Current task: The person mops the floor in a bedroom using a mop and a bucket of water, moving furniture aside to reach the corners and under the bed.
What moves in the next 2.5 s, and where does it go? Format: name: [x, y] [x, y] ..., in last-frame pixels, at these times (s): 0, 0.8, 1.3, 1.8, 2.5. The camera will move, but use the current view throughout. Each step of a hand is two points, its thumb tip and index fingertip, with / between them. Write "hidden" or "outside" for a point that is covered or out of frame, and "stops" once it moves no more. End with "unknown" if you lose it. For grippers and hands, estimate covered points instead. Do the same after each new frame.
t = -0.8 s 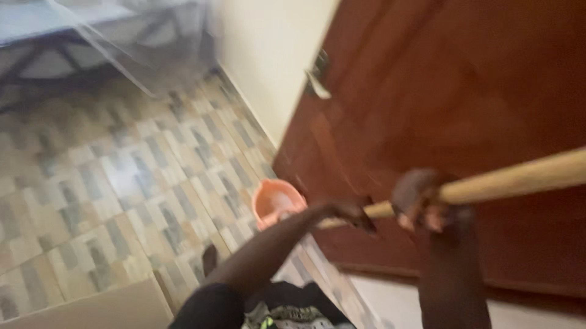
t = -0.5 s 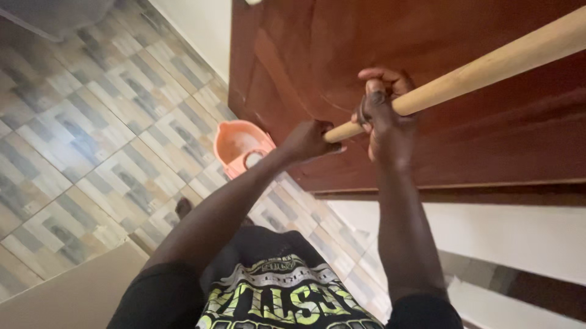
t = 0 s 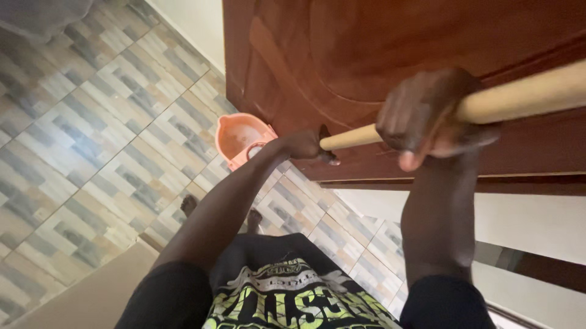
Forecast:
wooden-handled mop: [357, 137] [351, 149] [351, 141] [337, 114] [354, 134]
left hand: [337, 161]/[330, 149] [330, 155]/[331, 155] [328, 150]/[326, 146] [322, 140]/[318, 132] [316, 149]/[316, 149]
right hand: [457, 127]/[406, 147] [441, 114]/[444, 111] [419, 98]/[425, 97] [413, 74]/[384, 85] [462, 88]/[438, 75]

